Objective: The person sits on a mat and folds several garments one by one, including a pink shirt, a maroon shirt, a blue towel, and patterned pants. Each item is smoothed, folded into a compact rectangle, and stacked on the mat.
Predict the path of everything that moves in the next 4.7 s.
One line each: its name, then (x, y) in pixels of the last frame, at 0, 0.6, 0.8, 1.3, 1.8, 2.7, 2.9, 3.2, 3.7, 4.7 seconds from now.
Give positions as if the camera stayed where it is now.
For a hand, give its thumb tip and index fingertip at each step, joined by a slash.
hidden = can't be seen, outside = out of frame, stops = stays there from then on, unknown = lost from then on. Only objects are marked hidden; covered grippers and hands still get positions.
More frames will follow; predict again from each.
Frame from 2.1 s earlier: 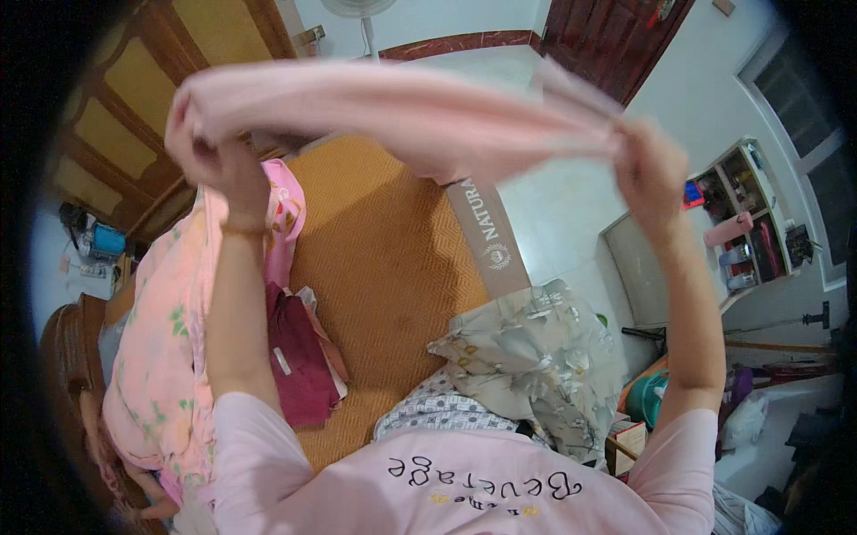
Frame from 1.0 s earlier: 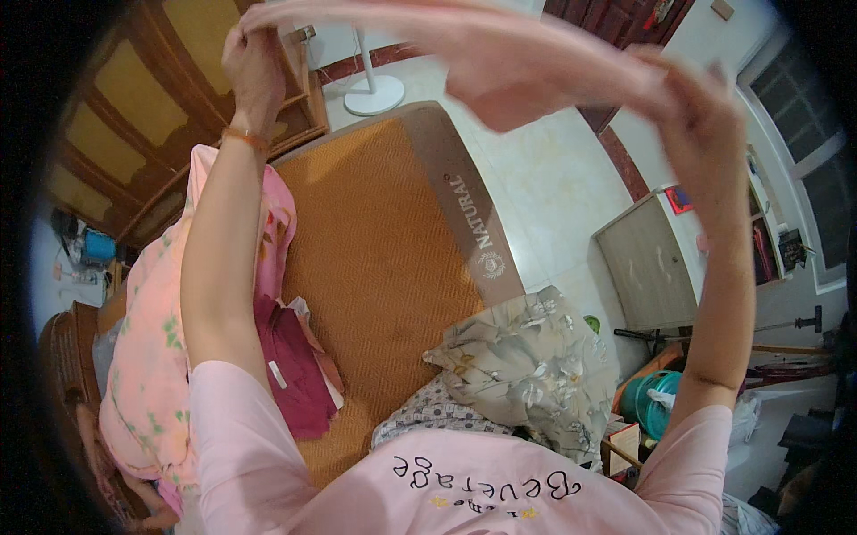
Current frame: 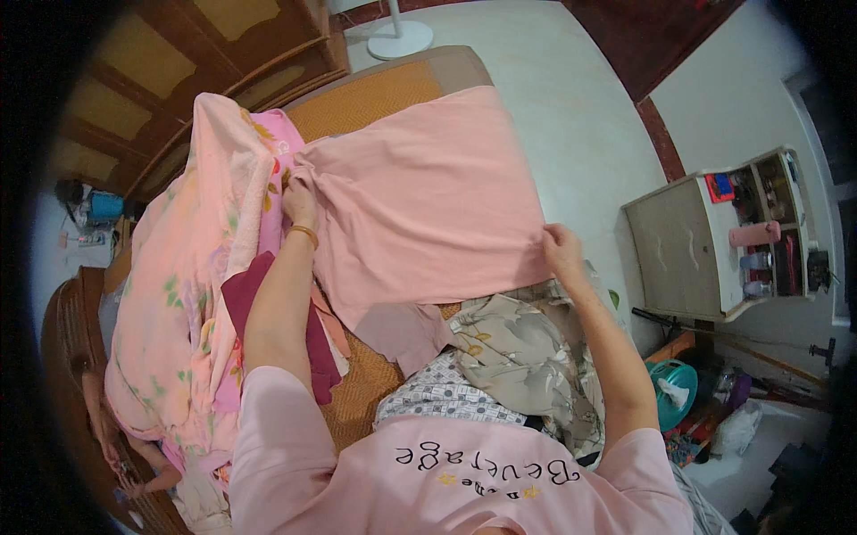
pink shirt with gray panels: (422, 207) (434, 208) (430, 204) (423, 208) (420, 204) (423, 212) (427, 212) (428, 213) (421, 192) (418, 184)
left hand: (298, 177)/(298, 183) (346, 154)/(345, 149) (325, 115)/(313, 110) (351, 262)/(315, 248) (341, 279)/(323, 279) (346, 321)/(337, 315) (341, 319)/(332, 314) (351, 332)/(353, 325) (313, 276)/(333, 267) (317, 265)/(324, 275)
right hand: (541, 235)/(547, 224) (482, 283)/(480, 243) (482, 282)/(479, 243) (547, 239)/(552, 238) (565, 241)/(552, 244) (589, 245)/(581, 238) (590, 248)/(583, 237) (600, 249)/(600, 245) (620, 217)/(620, 216) (561, 215)/(563, 210)

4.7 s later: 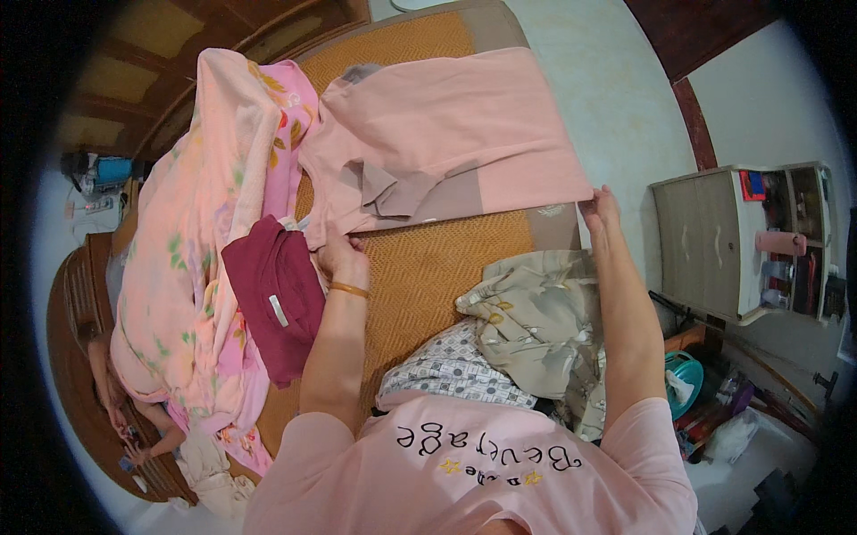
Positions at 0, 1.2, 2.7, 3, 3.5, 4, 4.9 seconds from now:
pink shirt with gray panels: (442, 140) (439, 147) (444, 140) (443, 139) (448, 140) (449, 139) (503, 269)
left hand: (329, 222)/(336, 233) (324, 228)/(316, 229) (345, 197)/(335, 189) (352, 193)/(331, 172) (414, 240)/(419, 208) (386, 224)/(396, 189) (393, 308)/(421, 285)
right hand: (590, 187)/(593, 182) (470, 232)/(457, 207) (431, 189)/(434, 178) (440, 191)/(445, 173) (567, 217)/(563, 192) (572, 214)/(564, 189) (605, 399)/(612, 382)

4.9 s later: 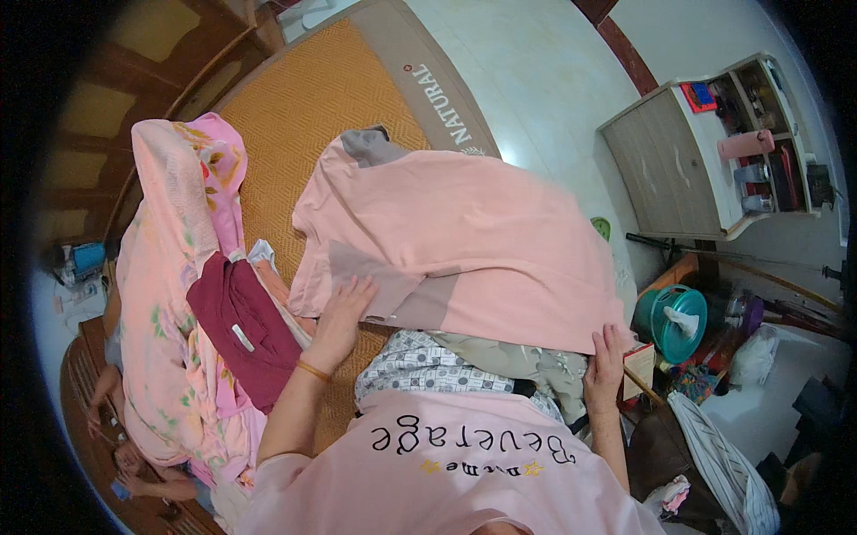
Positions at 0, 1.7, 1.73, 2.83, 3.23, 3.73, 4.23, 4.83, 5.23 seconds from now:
pink shirt with gray panels: (449, 247) (445, 239) (445, 239) (439, 235) (443, 240) (448, 242) (462, 236) (462, 226) (450, 266)
left hand: (354, 314)/(374, 285) (365, 133)/(362, 127) (364, 131)/(365, 124) (379, 152)/(389, 118) (400, 156)/(417, 129) (386, 140)/(398, 133) (356, 90)/(352, 85) (346, 107)/(332, 101) (309, 267)/(298, 256)
right hand: (598, 354)/(600, 334) (516, 181)/(527, 175) (515, 182)/(526, 175) (437, 132)/(430, 122) (438, 127)/(433, 121) (436, 124)/(429, 117) (511, 170)/(513, 161) (579, 184)/(584, 181) (588, 289)/(586, 275)

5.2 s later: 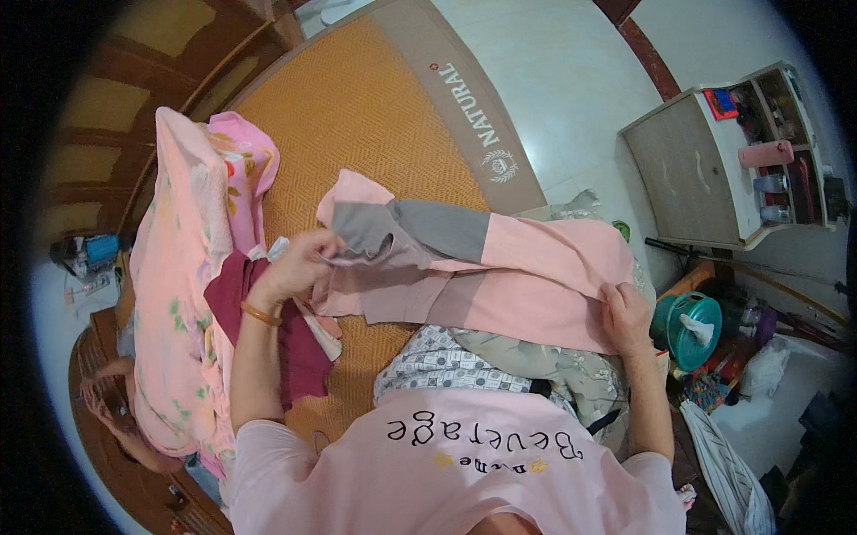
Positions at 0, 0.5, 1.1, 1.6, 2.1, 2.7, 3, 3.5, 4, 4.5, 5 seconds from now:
pink shirt with gray panels: (475, 270) (482, 269) (481, 260) (479, 251) (481, 241) (478, 242) (487, 255) (446, 184) (452, 200) (423, 176) (392, 149)
left hand: (332, 267)/(321, 255) (343, 190)/(340, 205) (320, 174)/(328, 175) (329, 214)/(306, 212) (380, 294)/(406, 301) (359, 256)/(366, 245) (306, 184)/(313, 162) (276, 104)/(280, 103) (403, 147)/(391, 112) (448, 223)/(454, 194) (354, 182)/(371, 172)
right hand: (609, 297)/(608, 283) (624, 245)/(621, 247) (638, 234)/(639, 238) (635, 259)/(645, 255) (635, 271)/(622, 271) (625, 276)/(620, 267) (674, 268)/(662, 239) (579, 297)/(580, 260) (579, 313)/(587, 280) (494, 187)/(505, 122) (444, 124)/(463, 103)

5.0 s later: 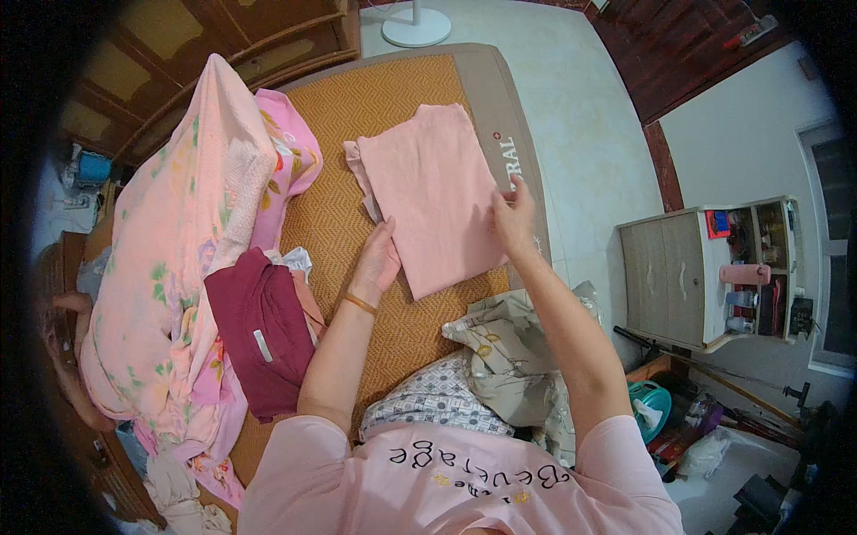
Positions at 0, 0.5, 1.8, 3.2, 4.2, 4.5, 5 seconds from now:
pink shirt with gray panels: (434, 198) (430, 219) (450, 285) (439, 259) (456, 157) stops
maroon T-shirt: (261, 332) (261, 332) (261, 332) (261, 332) (276, 339) (313, 340) (446, 306)
left hand: (389, 217)/(406, 211) (402, 265)/(404, 257) (423, 294)/(437, 285) (398, 270)/(381, 244) (267, 325)/(217, 304) (293, 322)/(263, 279) (394, 258)/(410, 240)
right hand: (489, 192)/(508, 176) (496, 250)/(507, 228) (489, 340)/(476, 325) (442, 289)/(434, 252) (335, 339)/(333, 312) (349, 316)/(345, 302) (455, 278)/(446, 255)

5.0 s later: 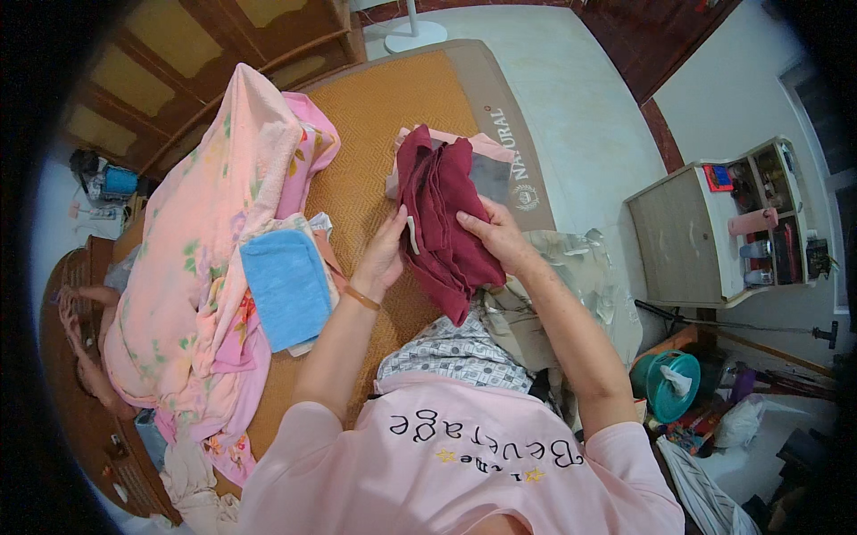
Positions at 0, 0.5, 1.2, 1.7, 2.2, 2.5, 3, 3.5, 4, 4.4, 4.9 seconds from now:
maroon T-shirt: (445, 221) (431, 242) (399, 213) (432, 163) (473, 221) (495, 229) (569, 131) (598, 101) (726, 73) (490, 64) (423, 169)
left hand: (403, 206)/(419, 196) (382, 221)/(407, 216) (353, 210)/(379, 197) (326, 170)/(356, 152) (492, 187)/(497, 177) (483, 178)/(491, 156) (471, 160)/(478, 139) outside/(457, 5) outside (315, 14)/(332, 4) (300, 123)/(305, 113)
right hand: (457, 213)/(449, 199) (495, 208)/(481, 216) (448, 153)/(454, 143) (568, 189)/(575, 172) (501, 166)/(499, 141) (519, 159)/(527, 160) (640, 19)/(642, 38) (739, 65)/(738, 82) unknown

